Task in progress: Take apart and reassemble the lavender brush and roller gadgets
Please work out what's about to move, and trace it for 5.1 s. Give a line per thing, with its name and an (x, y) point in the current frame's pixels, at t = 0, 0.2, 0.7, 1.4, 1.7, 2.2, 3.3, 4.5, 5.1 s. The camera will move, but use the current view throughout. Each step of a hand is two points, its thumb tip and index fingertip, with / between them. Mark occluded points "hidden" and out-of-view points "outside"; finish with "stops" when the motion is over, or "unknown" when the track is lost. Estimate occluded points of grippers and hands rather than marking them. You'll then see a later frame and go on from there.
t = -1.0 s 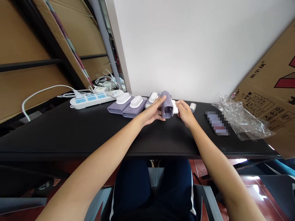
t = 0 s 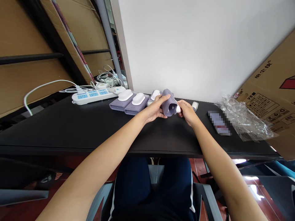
lavender brush body with slots: (169, 103) (169, 104) (166, 102) (161, 99) (162, 100) (172, 111) (185, 114) hidden (188, 115)
white oval brush head: (178, 109) (178, 108) (179, 105) (200, 112) (199, 111) (205, 110) stops
lavender gadget body with white brush: hidden hidden hidden (170, 99) (170, 99) (170, 99) (175, 105) (171, 99) (169, 99)
clear roller cover: hidden hidden hidden hidden hidden hidden (174, 113) (182, 103) (184, 98)
small white lint roller: hidden hidden hidden hidden hidden hidden (174, 113) (181, 103) (181, 97)
right hand: (176, 102)/(178, 107) (175, 101)/(178, 106) (180, 99)/(182, 105) (203, 109)/(203, 110) (202, 106)/(201, 107) (175, 106)/(175, 103) (182, 107)/(183, 106) (175, 106)/(182, 93) (181, 99)/(186, 90)

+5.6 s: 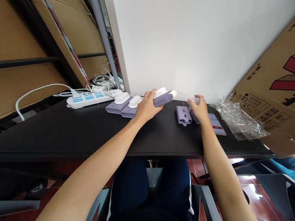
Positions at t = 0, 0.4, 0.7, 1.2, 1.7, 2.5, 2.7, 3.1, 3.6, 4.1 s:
lavender gadget body with white brush: (162, 99) (164, 100) (165, 102) stops
clear roller cover: (195, 101) hidden hidden hidden hidden hidden hidden (186, 109) stops
small white lint roller: (173, 94) (176, 96) (177, 98) (179, 101) (179, 100) (179, 99) (178, 100) (194, 94) (198, 111) (195, 107)
left hand: (161, 105)/(157, 91) (163, 107)/(160, 93) (164, 108)/(162, 94) (166, 110)/(164, 95) (167, 110)/(164, 95) (167, 110)/(163, 95) (166, 109)/(162, 95) (165, 108)/(160, 93) (165, 108)/(161, 94) (166, 109)/(163, 95)
right hand: (190, 99)/(195, 96) (182, 103)/(184, 99) (179, 101)/(179, 94) (178, 102)/(175, 97) (178, 102)/(175, 97) (179, 101)/(176, 96) (177, 105)/(175, 96) (189, 98)/(191, 94) (194, 114)/(196, 111) (196, 101)/(196, 101)

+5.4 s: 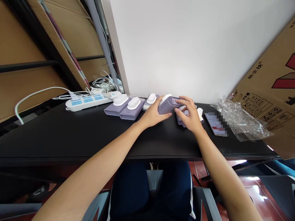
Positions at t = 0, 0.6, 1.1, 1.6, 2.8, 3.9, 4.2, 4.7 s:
lavender gadget body with white brush: (167, 105) (163, 102) (174, 98) (166, 106) (162, 108) (159, 106) (157, 104) (157, 104)
lavender end cap: hidden (163, 117) (188, 102) (180, 107) (176, 111) (175, 109) (177, 108) (180, 107)
left hand: (171, 114)/(168, 97) (165, 100)/(163, 94) (157, 94)/(155, 87) (154, 93)/(156, 92) (153, 93)/(155, 98) (151, 91)/(152, 97) (149, 90)/(150, 96) (149, 90)/(147, 94)
right hand: (176, 110)/(175, 102) (167, 118)/(166, 102) (181, 105)/(186, 94) (177, 105)/(176, 101) (174, 111)/(175, 103) (174, 109)/(176, 101) (177, 107)/(178, 100) (180, 105)/(181, 98)

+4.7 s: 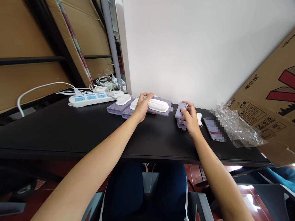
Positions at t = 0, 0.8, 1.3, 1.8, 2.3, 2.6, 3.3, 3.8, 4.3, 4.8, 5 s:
lavender gadget body with white brush: (159, 106) (160, 105) (161, 105) (162, 105) (161, 105) (161, 106) (157, 102) (159, 109) (166, 119) stops
lavender end cap: (181, 110) (179, 110) (185, 108) (185, 108) (182, 108) (181, 109) (186, 108) (203, 106) (197, 106) (192, 107) (189, 105)
metal coil spring: hidden hidden hidden hidden hidden hidden (176, 105) (191, 100) (183, 101) (175, 105) (174, 102)
small lavender pusher plate: hidden hidden hidden hidden hidden hidden hidden (181, 96) (172, 98) (164, 102) (160, 101)
left hand: (153, 92)/(150, 96) (154, 92)/(154, 101) (153, 92)/(155, 101) (154, 91)/(155, 101) (152, 92)/(154, 96) (153, 92)/(155, 97) (148, 89)/(150, 95) (153, 97)/(154, 100) (162, 105)/(162, 103) (167, 108)/(166, 99) (163, 98)/(163, 99)
right hand: (182, 109)/(182, 102) (180, 108)/(181, 103) (185, 107)/(187, 101) (186, 106)/(188, 98) (183, 106)/(185, 99) (182, 107)/(184, 99) (187, 105)/(189, 99) (206, 103)/(208, 101) (200, 103)/(200, 101) (195, 104)/(194, 100) (191, 104)/(194, 96)

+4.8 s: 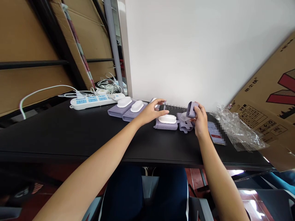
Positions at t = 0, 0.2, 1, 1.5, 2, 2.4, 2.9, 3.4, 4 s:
lavender end cap: (192, 110) (190, 108) (190, 107) (185, 110) (189, 108) (212, 106) (217, 109) (198, 112) hidden
metal coil spring: (176, 107) (175, 105) (174, 103) (173, 108) (171, 108) (152, 95) (155, 98) (157, 100) (166, 105)
small lavender pusher plate: (165, 105) (161, 104) (149, 107) (145, 107) (141, 106) (138, 105) (141, 106) (143, 108) hidden
left hand: (168, 111)/(167, 102) (163, 101)/(164, 102) (153, 104)/(151, 101) (167, 107)/(165, 109) (163, 106)/(157, 110) (144, 92)/(141, 97) (147, 93)/(145, 98) (149, 95)/(147, 100) (161, 100)/(158, 105)
right hand: (195, 107)/(194, 103) (192, 107)/(195, 99) (192, 107)/(192, 103) (187, 109)/(187, 104) (189, 108)/(190, 101) (215, 104)/(214, 102) (214, 108)/(222, 104) (198, 113)/(198, 109) (172, 109)/(170, 103)

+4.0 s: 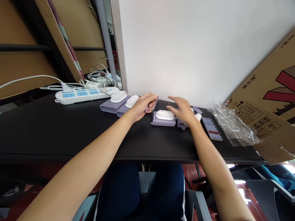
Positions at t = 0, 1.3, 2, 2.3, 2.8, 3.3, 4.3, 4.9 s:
lavender gadget body with white brush: (164, 118) (164, 118) (164, 118) (165, 119) (165, 119) (166, 119) (170, 106) (177, 112)
metal coil spring: (164, 101) (193, 107) hidden hidden hidden hidden hidden hidden
small lavender pusher plate: hidden (148, 105) (172, 104) (195, 106) hidden hidden hidden hidden
left hand: (159, 95)/(155, 101) (152, 95)/(151, 97) (167, 106)/(167, 102) (167, 117)/(167, 110) (167, 119)/(168, 111) (166, 125)/(169, 108) (176, 119)/(171, 98) (175, 120)/(174, 98)
right hand: (170, 105)/(168, 99) (201, 109)/(199, 111) (178, 108)/(176, 107) (199, 107)/(197, 108) (197, 107)/(195, 109) (196, 103)/(193, 104) (179, 108)/(176, 103) (187, 106)/(172, 99)

